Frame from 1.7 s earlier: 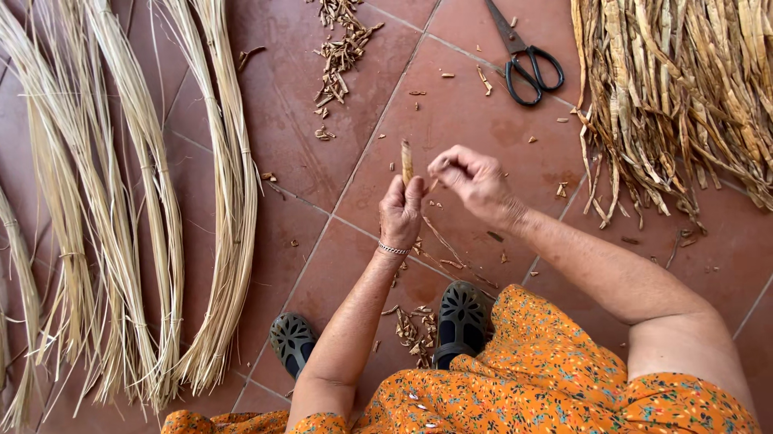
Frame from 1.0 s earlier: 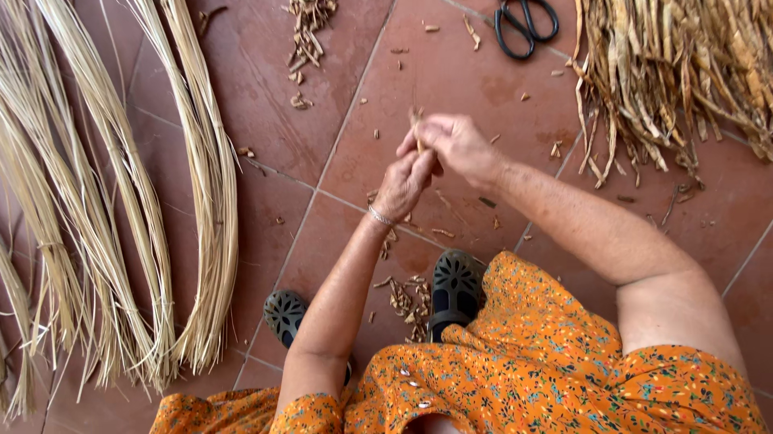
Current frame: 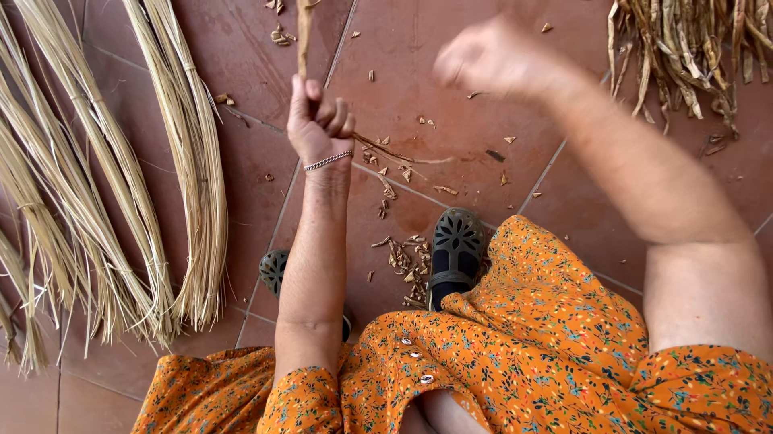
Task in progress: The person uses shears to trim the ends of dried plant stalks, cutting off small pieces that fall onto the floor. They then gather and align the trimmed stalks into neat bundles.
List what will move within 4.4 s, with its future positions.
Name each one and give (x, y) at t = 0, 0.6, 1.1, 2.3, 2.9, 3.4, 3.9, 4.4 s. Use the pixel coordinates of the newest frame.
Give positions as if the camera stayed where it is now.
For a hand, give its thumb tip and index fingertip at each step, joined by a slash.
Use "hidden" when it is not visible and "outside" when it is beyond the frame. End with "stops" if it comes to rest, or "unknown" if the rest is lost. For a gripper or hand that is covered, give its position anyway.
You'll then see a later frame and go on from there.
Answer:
black-handled metal shears: outside outside outside outside (435, 109) (454, 109) (486, 102) (486, 102)
dried tan plant stalk: (309, 90) (348, 124) (333, 112) (321, 93) (301, 83) (303, 94) (325, 88) (317, 152)
left hand: (291, 80)/(314, 100) (334, 132)/(309, 112) (380, 134)/(382, 135) (358, 111)/(365, 111) (348, 89)/(359, 92) (358, 93)/(361, 92) (288, 60)/(308, 55) (132, 59)/(145, 52)
right hand: (424, 100)/(423, 89) (432, 138)/(431, 140) (448, 86)/(460, 56) outside (443, 123)/(430, 98) (436, 119)/(444, 100) (422, 162)/(425, 74) (399, 185)/(393, 178)

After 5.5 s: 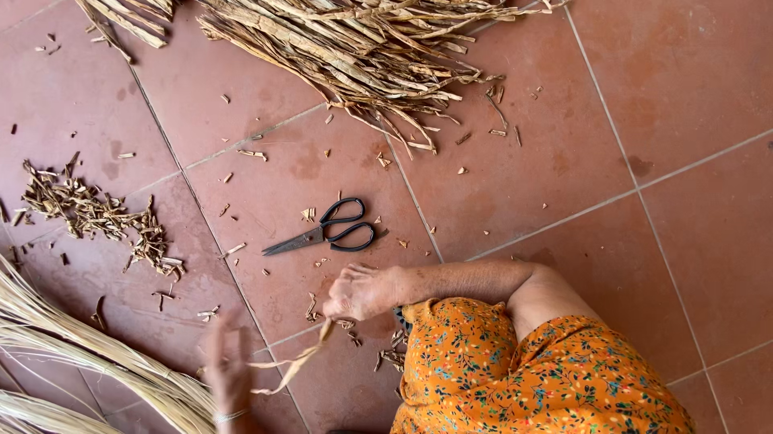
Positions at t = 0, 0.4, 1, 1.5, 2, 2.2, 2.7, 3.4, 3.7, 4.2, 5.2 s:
black-handled metal shears: (326, 233) (326, 233) (326, 233) (326, 233) (326, 233) (326, 233) (327, 257) (268, 325) (274, 338) (283, 343) (274, 355)
dried tan plant stalk: (302, 358) (306, 298) (524, 196) (557, 155) (533, 217) (476, 244) (434, 227) (413, 233) (384, 251) (379, 212) (299, 160)
left hand: (243, 333)/(242, 316) (314, 297)/(324, 289) (356, 288)/(356, 275) (356, 281)/(356, 273) (327, 256)/(321, 210) (321, 249)/(321, 212) (326, 272)/(317, 256) (287, 345)/(268, 338) (294, 357)/(275, 349) (304, 363)/(285, 356) (302, 373)/(285, 368)
right hand: (337, 317)/(341, 313) (330, 265)/(316, 243) (524, 132)/(524, 124) (494, 118)/(501, 129) (513, 150)/(513, 145) (432, 228)/(423, 220) (391, 195)/(379, 190) (379, 214)/(371, 207) (357, 239)/(347, 235) (320, 218)/(315, 216) (229, 100)/(214, 95)

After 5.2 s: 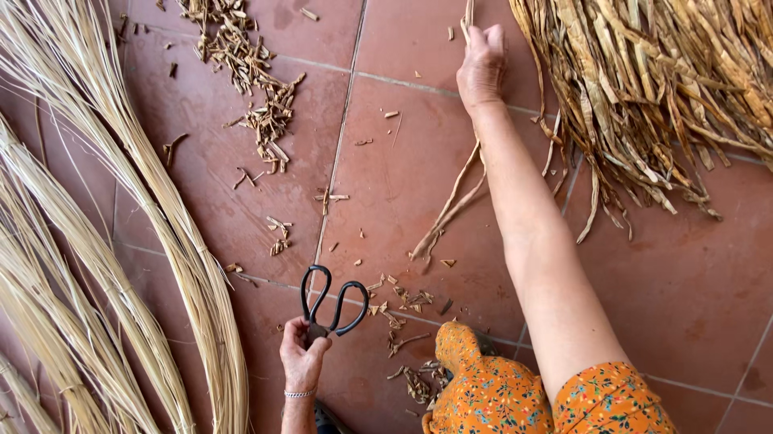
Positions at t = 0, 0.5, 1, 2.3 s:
black-handled metal shears: (324, 316) (319, 315) (340, 310) (174, 414)
dried tan plant stalk: (476, 151) (451, 196) hidden hidden
left hand: (327, 338)/(313, 322) (321, 338)/(308, 323) (339, 333)/(325, 317) (223, 421)/(196, 400)
right hand: (464, 42)/(456, 26) (434, 154)/(424, 142) outside (444, 256)/(433, 176)

